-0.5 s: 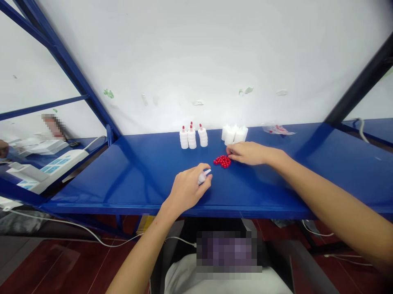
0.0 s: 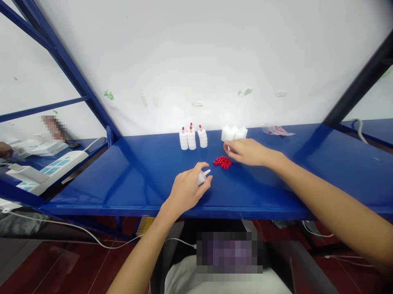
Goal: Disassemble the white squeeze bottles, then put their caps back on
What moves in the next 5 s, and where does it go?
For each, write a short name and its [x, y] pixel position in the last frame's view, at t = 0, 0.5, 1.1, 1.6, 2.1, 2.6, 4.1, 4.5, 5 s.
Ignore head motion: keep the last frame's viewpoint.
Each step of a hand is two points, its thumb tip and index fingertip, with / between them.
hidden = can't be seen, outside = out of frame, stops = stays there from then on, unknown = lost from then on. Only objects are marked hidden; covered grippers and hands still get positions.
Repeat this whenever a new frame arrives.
stack of white nozzle caps: [201, 177] [197, 176] [194, 174] [202, 178] [198, 175] [199, 175] [197, 172] [201, 175] [202, 178]
white nozzle cap: [203, 176] [222, 141] [231, 144] [232, 147] [232, 147] [232, 147] [232, 147] hidden hidden
white nozzle cap: hidden hidden hidden hidden [201, 172] [201, 172] [228, 132] [233, 141] [232, 145]
left hand: [211, 177]/[209, 168] [209, 172]/[202, 176] [197, 172]/[200, 179] [209, 177]/[206, 182] [205, 172]/[206, 174] [206, 172]/[206, 177] [203, 169]/[203, 174] [211, 175]/[209, 176] [209, 177]/[208, 181]
right hand: [226, 154]/[227, 156] [226, 142]/[229, 144] [223, 146]/[225, 145] [207, 169]/[216, 176] [230, 147]/[238, 152] [232, 159]/[233, 162] [232, 137]/[233, 141] [236, 136]/[237, 139] [204, 175]/[210, 179]

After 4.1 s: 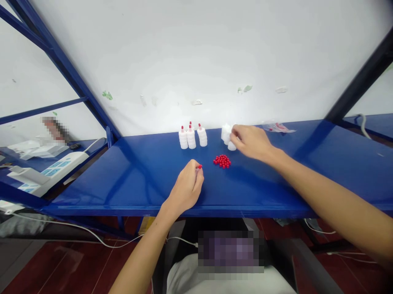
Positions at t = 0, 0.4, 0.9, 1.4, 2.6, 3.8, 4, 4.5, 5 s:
stack of white nozzle caps: [196, 171] [201, 174] [202, 177] [204, 175] [204, 178] [202, 175] [202, 177] [206, 176] [199, 168]
white nozzle cap: [227, 131] [233, 139] [232, 143] hidden hidden hidden hidden hidden hidden
white nozzle cap: hidden hidden hidden [206, 174] [205, 176] [231, 141] [232, 141] [232, 141] hidden
left hand: [203, 168]/[202, 173] [210, 174]/[209, 175] [208, 176]/[208, 180] [210, 176]/[213, 173] [213, 179]/[213, 172] [209, 175]/[208, 175] [207, 177]/[207, 178] [214, 179]/[208, 181] [206, 169]/[203, 168]
right hand: [232, 136]/[233, 139] [236, 134]/[238, 137] [204, 174]/[210, 178] [231, 154]/[233, 154] [226, 152]/[228, 154] [221, 144]/[226, 151] [205, 170]/[213, 173] [206, 169]/[217, 172] [220, 143]/[230, 151]

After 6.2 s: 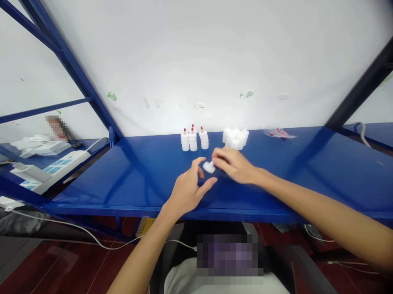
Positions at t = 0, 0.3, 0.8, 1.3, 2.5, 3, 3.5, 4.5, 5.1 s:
stack of white nozzle caps: [209, 167] [240, 132] [235, 136] hidden hidden hidden hidden hidden hidden
stack of white nozzle caps: [204, 140] [204, 140] [204, 138] [207, 143] [192, 176] [191, 175] [199, 179] [195, 180] [199, 184]
white nozzle cap: hidden hidden hidden hidden [194, 174] [192, 172] [200, 177] [252, 144] [252, 144]
left hand: [213, 179]/[206, 162] [206, 161]/[201, 151] [208, 134]/[199, 127] [212, 140]/[210, 141] [200, 175]/[199, 175] [202, 172]/[198, 171] [209, 180]/[203, 175] [206, 177]/[197, 186] [204, 182]/[204, 183]
right hand: [215, 158]/[219, 164] [243, 129]/[244, 135] [237, 133]/[240, 139] [229, 141]/[233, 148] [220, 154]/[232, 161] [232, 160]/[238, 165] [210, 173]/[213, 174] [255, 128]/[254, 137] [208, 173]/[215, 180]

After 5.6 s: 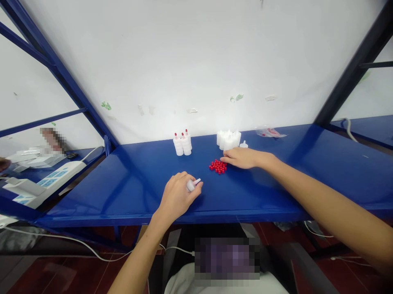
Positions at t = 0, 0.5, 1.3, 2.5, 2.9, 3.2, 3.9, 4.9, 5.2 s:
white nozzle cap: [193, 185] [192, 184] [193, 184] [193, 184] [194, 184] [194, 184] [242, 132] [243, 145] [243, 145]
right hand: [220, 159]/[230, 165] [221, 155]/[228, 163] [227, 164]/[225, 165] [224, 161]/[229, 164] [226, 161]/[229, 164] [224, 158]/[227, 161] [244, 124]/[245, 134] [202, 183]/[204, 181] [199, 180]/[210, 187]

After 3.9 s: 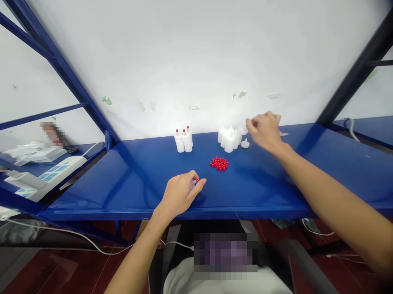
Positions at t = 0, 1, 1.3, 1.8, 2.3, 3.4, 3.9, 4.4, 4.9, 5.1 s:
white nozzle cap: [244, 130] [245, 142] [245, 142] [245, 142] [245, 142] [245, 142] [245, 142] hidden hidden hidden
white nozzle cap: hidden hidden hidden [193, 181] [194, 178] [245, 123] [246, 133] [246, 139] stops
left hand: [205, 179]/[197, 186] [201, 184]/[199, 189] [198, 184]/[199, 189] [197, 178]/[198, 184] [200, 178]/[200, 181] [200, 178]/[200, 182] [203, 180]/[204, 181] [204, 181]/[204, 183] [204, 181]/[203, 180] [203, 182]/[200, 182]
right hand: [246, 121]/[247, 132] [203, 179]/[205, 178] [201, 176]/[211, 183] [227, 156]/[234, 161] [221, 152]/[231, 158] [251, 120]/[248, 120] [251, 127]/[251, 129] [248, 131]/[249, 132] [236, 132]/[235, 134] [204, 175]/[206, 173]

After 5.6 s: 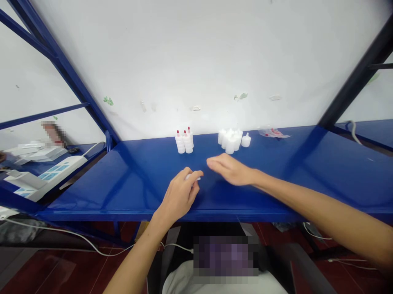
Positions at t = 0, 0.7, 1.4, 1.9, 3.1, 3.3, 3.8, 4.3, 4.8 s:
stack of white nozzle caps: [192, 179] [195, 183] [195, 180] [193, 181] [197, 184] [197, 183] [196, 182] [197, 183] [198, 185]
white nozzle cap: hidden [197, 181] [197, 179] [246, 125] [243, 138] [244, 138] [247, 136] stops
left hand: [196, 181]/[203, 180] [200, 181]/[202, 183] [201, 183]/[202, 178] [199, 179]/[200, 184] [202, 182]/[206, 182] [202, 183]/[206, 181] [200, 183]/[201, 183] [201, 183]/[205, 182] [204, 183]/[203, 188]
right hand: [206, 163]/[219, 171] [228, 159]/[234, 163] [207, 174]/[210, 175] [252, 123]/[251, 129] [243, 140]/[244, 146] [246, 136]/[245, 143] [201, 182]/[203, 177] [207, 169]/[214, 176] [228, 159]/[233, 165]

